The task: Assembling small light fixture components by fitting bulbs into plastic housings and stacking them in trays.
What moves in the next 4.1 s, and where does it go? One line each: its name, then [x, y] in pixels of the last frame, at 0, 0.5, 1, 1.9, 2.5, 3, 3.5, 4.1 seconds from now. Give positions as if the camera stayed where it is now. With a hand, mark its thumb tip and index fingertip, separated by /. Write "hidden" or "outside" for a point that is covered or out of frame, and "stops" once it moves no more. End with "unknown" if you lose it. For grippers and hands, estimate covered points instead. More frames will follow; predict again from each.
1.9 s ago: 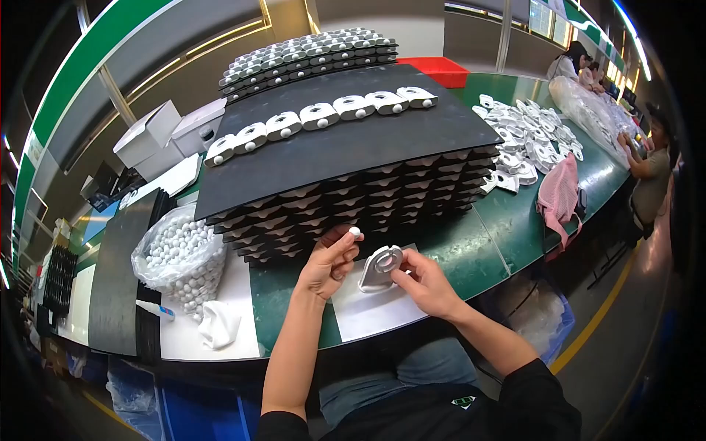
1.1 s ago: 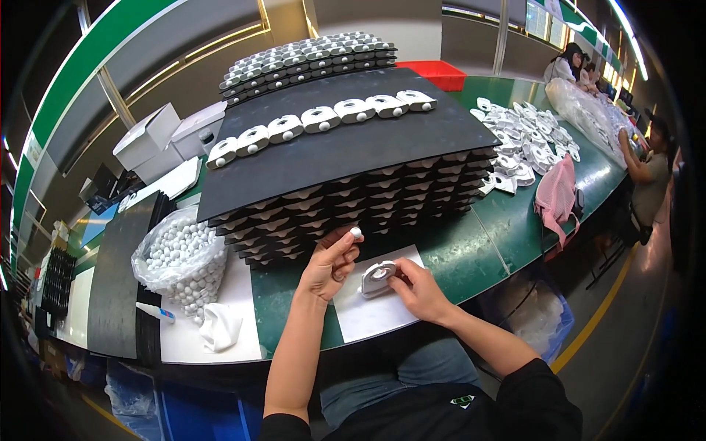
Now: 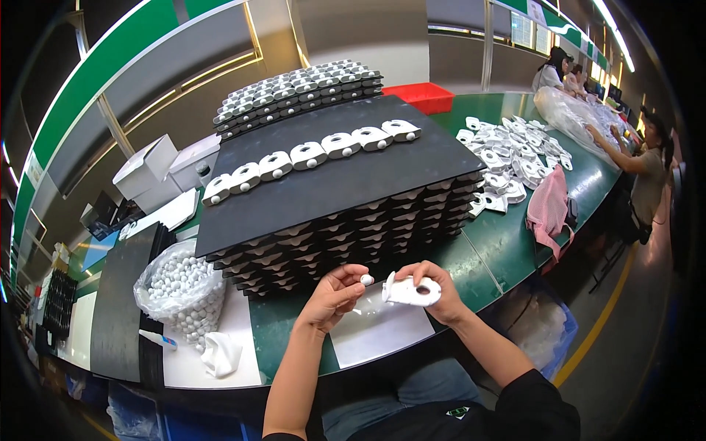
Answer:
white plastic housing: [413, 291] [399, 294] [402, 264] [406, 168] [422, 125] stops
white plastic housing: hidden hidden hidden hidden hidden [477, 205] [490, 257] [410, 289]
small white bulb: hidden hidden hidden hidden [332, 299] [340, 286] [348, 272] [349, 267]
left hand: [365, 287]/[364, 273] [367, 279]/[370, 265] [378, 289]/[374, 273] [373, 297]/[370, 270] [330, 266]/[341, 269] [344, 282]/[351, 270] [341, 265]/[352, 270] [348, 272]/[349, 257]
right hand: [408, 292]/[416, 285] [404, 297]/[410, 293] [405, 271]/[399, 262] [425, 175]/[423, 152] [430, 120]/[431, 123] [475, 208]/[474, 198] [498, 264]/[506, 252] [427, 292]/[423, 287]

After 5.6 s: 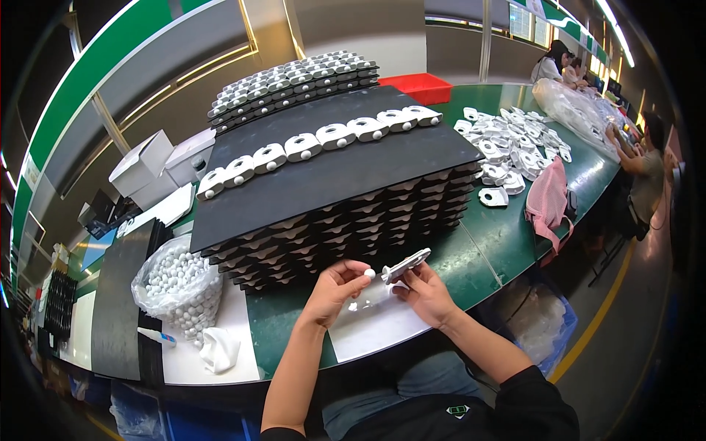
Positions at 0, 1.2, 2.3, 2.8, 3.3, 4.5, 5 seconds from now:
white plastic housing: [406, 265] [283, 217] [207, 219] stops
white plastic housing: [493, 196] [493, 196] hidden [493, 195] [491, 217] [499, 215] [460, 228]
small white bulb: [368, 273] hidden [204, 236] stops
left hand: [369, 278]/[368, 268] [341, 287]/[362, 275] [309, 274]/[328, 270] [165, 289]/[162, 277] [200, 257]/[186, 247] [132, 241]/[141, 242] [238, 279]/[250, 273]
right hand: [407, 272]/[402, 264] [313, 214]/[305, 195] [472, 197]/[477, 191] [499, 205]/[500, 202] [492, 227]/[498, 214] [512, 215]/[511, 215] [475, 233]/[473, 228]

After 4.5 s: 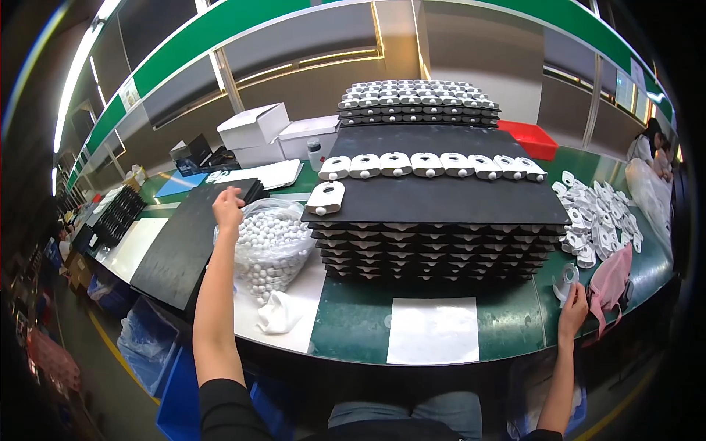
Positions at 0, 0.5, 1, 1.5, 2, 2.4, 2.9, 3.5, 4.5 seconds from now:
white plastic housing: [566, 282] [533, 281] [438, 314] [439, 317] [463, 310] [479, 310] [470, 308] [475, 290] [375, 196]
handful of small white bulbs: hidden [325, 291] [414, 302] [408, 302] [407, 306] [411, 309] [415, 304] [420, 299] [414, 295]
small white bulb: hidden hidden [449, 275] [438, 273] [441, 275] [446, 279] [449, 284] [452, 293] hidden
left hand: [233, 189]/[240, 193] [333, 257]/[346, 256] [444, 271]/[454, 274] [433, 274]/[436, 274] [434, 279]/[439, 273] [440, 280]/[443, 282] [444, 291]/[449, 280] [447, 296]/[445, 292] [428, 269]/[431, 280]
right hand: [576, 286]/[575, 286] [542, 290]/[542, 286] [448, 321]/[448, 315] [450, 321]/[450, 314] [465, 312]/[464, 309] [475, 312]/[483, 304] [472, 314]/[475, 312] [474, 295]/[474, 287] [386, 192]/[386, 187]

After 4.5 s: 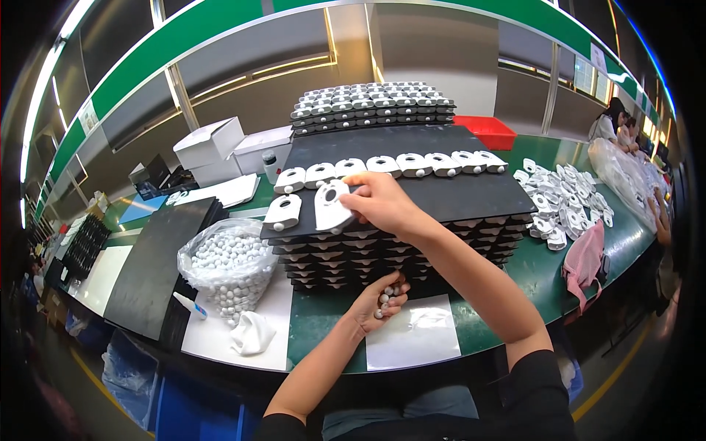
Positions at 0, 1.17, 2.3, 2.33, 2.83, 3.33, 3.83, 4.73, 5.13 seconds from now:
white plastic housing: hidden [559, 240] [410, 318] [410, 318] [408, 324] [450, 295] [454, 290] [446, 289] [394, 217]
small white bulb: hidden hidden [404, 279] [404, 279] [407, 277] [412, 282] [421, 291] [425, 306] [400, 272]
left hand: [396, 272]/[400, 283] [402, 276]/[414, 284] [399, 276]/[406, 273] [399, 277]/[406, 274] [401, 280]/[407, 273] [408, 285]/[414, 277] [420, 297]/[422, 286] [425, 314]/[417, 303] [408, 281]/[410, 284]
right hand: [343, 201]/[343, 195] [543, 256]/[554, 243] [421, 322]/[420, 317] [421, 323]/[420, 317] [421, 327]/[421, 319] [446, 304]/[443, 296] [453, 298]/[449, 286] [445, 297]/[441, 289] [412, 233]/[409, 210]

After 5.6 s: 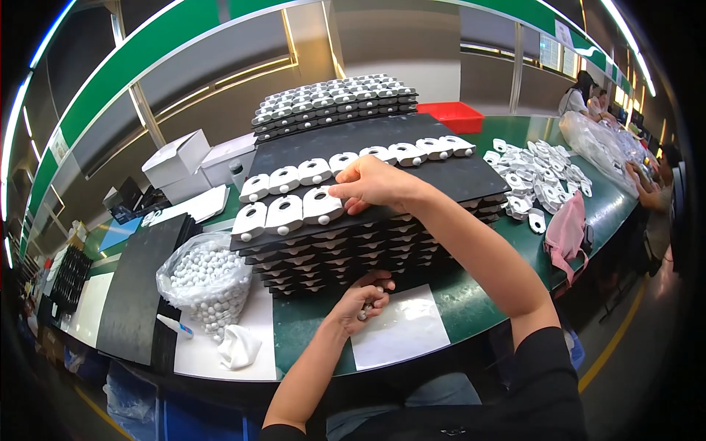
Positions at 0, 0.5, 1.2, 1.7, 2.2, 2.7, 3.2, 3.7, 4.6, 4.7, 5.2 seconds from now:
white plastic housing: hidden hidden [504, 260] [436, 290] [389, 315] [387, 322] [431, 280] [425, 282] [365, 192] [361, 192] [358, 196]
small white bulb: hidden [379, 279] [380, 279] [384, 273] [381, 272] [381, 271] [396, 288] [401, 296] [372, 209] [366, 208] [363, 211]
left hand: [384, 289]/[389, 278] [374, 269]/[384, 281] [374, 274]/[384, 275] [379, 279]/[382, 272] [376, 274]/[382, 271] [375, 275]/[382, 268] [397, 294]/[394, 282] [402, 302]/[398, 295] [379, 293]/[382, 281] [377, 298]/[382, 281] [376, 278]/[386, 277]
right hand: [334, 191]/[339, 191] [514, 151]/[511, 148] [501, 274]/[512, 255] [454, 292]/[451, 288] [406, 316]/[405, 310] [403, 320]/[401, 313] [430, 286]/[425, 279] [427, 287]/[423, 280] [377, 180]/[375, 171] [374, 181]/[373, 180] [520, 146]/[516, 141]

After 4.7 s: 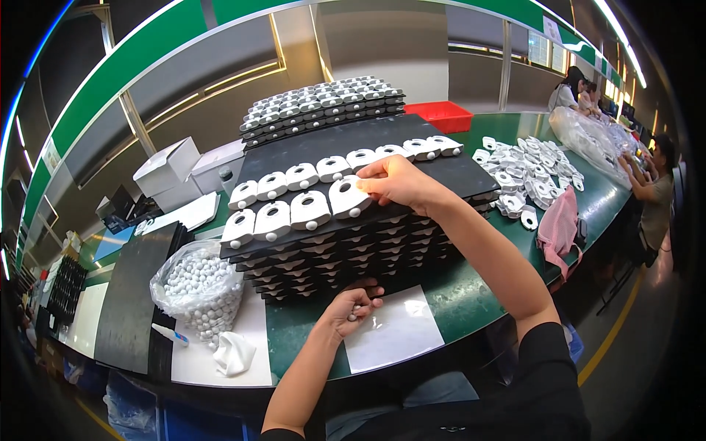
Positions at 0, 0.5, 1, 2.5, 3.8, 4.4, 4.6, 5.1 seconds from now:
white plastic housing: hidden hidden [485, 234] [385, 318] [415, 313] [416, 279] [417, 281] [413, 285]
small white bulb: hidden [365, 294] [369, 287] [370, 274] [385, 285] [390, 293] [392, 297] [395, 309]
left hand: [370, 301]/[374, 284] [368, 281]/[378, 279] [366, 281]/[370, 285] [365, 278]/[370, 273] [383, 290]/[388, 280] [392, 301]/[390, 288] [394, 306]/[390, 292] [410, 324]/[408, 275]
right hand: [361, 184]/[360, 183] [509, 143]/[504, 138] [488, 246]/[493, 239] [400, 319]/[397, 311] [431, 314]/[432, 315] [419, 285]/[415, 276] [420, 287]/[415, 277] [419, 292]/[411, 279]

